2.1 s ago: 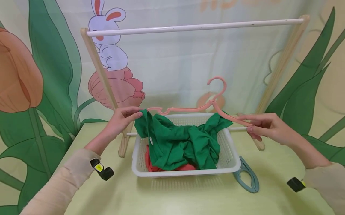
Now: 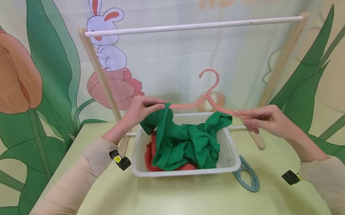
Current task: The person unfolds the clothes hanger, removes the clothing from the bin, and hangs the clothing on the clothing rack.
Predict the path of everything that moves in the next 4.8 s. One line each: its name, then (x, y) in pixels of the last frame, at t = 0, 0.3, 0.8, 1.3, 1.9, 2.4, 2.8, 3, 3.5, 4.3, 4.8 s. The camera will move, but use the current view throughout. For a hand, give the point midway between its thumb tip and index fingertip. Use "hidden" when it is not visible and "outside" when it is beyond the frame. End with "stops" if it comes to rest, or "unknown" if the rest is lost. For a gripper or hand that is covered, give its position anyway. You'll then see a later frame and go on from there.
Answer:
pink folding clothes hanger: (207, 95) (206, 88) (191, 100) (203, 83) (197, 92) (197, 97) (182, 105) (187, 97) (182, 98) (180, 97) (174, 95)
green T-shirt: (183, 139) (180, 132) (179, 137) (178, 131) (175, 132) (174, 137) stops
left hand: (166, 105) (166, 95) (167, 105) (152, 91) (143, 94) (147, 104) (156, 100) (154, 100) (158, 105) (164, 106) (160, 106)
right hand: (237, 117) (233, 113) (220, 120) (229, 110) (224, 114) (225, 117) (212, 120) (215, 117) (212, 117) (209, 116) (204, 110)

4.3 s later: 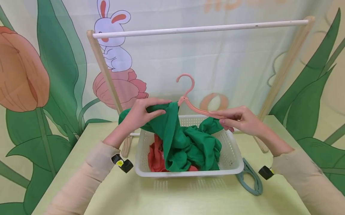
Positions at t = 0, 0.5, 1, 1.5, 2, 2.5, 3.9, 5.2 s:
pink folding clothes hanger: (184, 98) (178, 96) (172, 92) (170, 92) (165, 92) (161, 92) (163, 90) (157, 96)
green T-shirt: (178, 135) (177, 137) (174, 136) (171, 134) (170, 133) (176, 136) (184, 129) (183, 126)
left hand: (168, 107) (164, 107) (160, 104) (158, 104) (155, 104) (152, 105) (153, 104) (150, 110)
right hand: (213, 117) (208, 111) (186, 133) (174, 154) (182, 158) (191, 149) (215, 119) (221, 117)

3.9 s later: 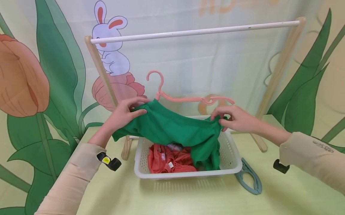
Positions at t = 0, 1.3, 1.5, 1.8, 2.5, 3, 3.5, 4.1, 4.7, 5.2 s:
pink folding clothes hanger: (160, 93) (155, 98) (155, 99) (155, 100) (155, 100) (159, 106) (163, 98) (165, 93) stops
left hand: (151, 106) (148, 112) (147, 112) (147, 114) (146, 114) (149, 117) (152, 110) (154, 106) stops
right hand: (212, 120) (217, 118) (222, 117) (226, 116) (228, 118) (226, 117) (208, 108) (199, 102) (200, 102) (206, 100)

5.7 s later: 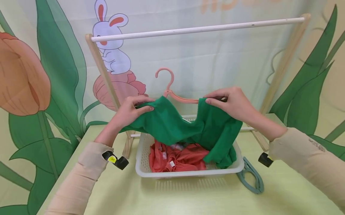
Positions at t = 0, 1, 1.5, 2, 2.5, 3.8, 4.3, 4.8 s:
pink folding clothes hanger: (168, 91) (178, 89) (189, 78) (180, 84) (164, 81) (178, 88) (181, 92) (185, 88)
green T-shirt: (188, 129) (186, 128) (188, 118) (186, 122) (183, 119) (188, 124) stops
left hand: (156, 105) (141, 107) (133, 105) (151, 103) (144, 101) (155, 105) (155, 105) (116, 77)
right hand: (203, 101) (212, 102) (222, 95) (216, 98) (231, 99) (216, 100) (212, 105) (215, 101)

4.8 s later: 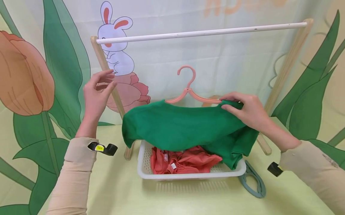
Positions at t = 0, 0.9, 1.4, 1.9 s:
pink folding clothes hanger: (188, 90) (189, 90) (191, 87) (193, 76)
green T-shirt: (190, 127) (190, 127) (192, 126) (197, 118)
left hand: (120, 78) (114, 85) (117, 86) (117, 86)
right hand: (218, 104) (218, 104) (220, 102) (222, 90)

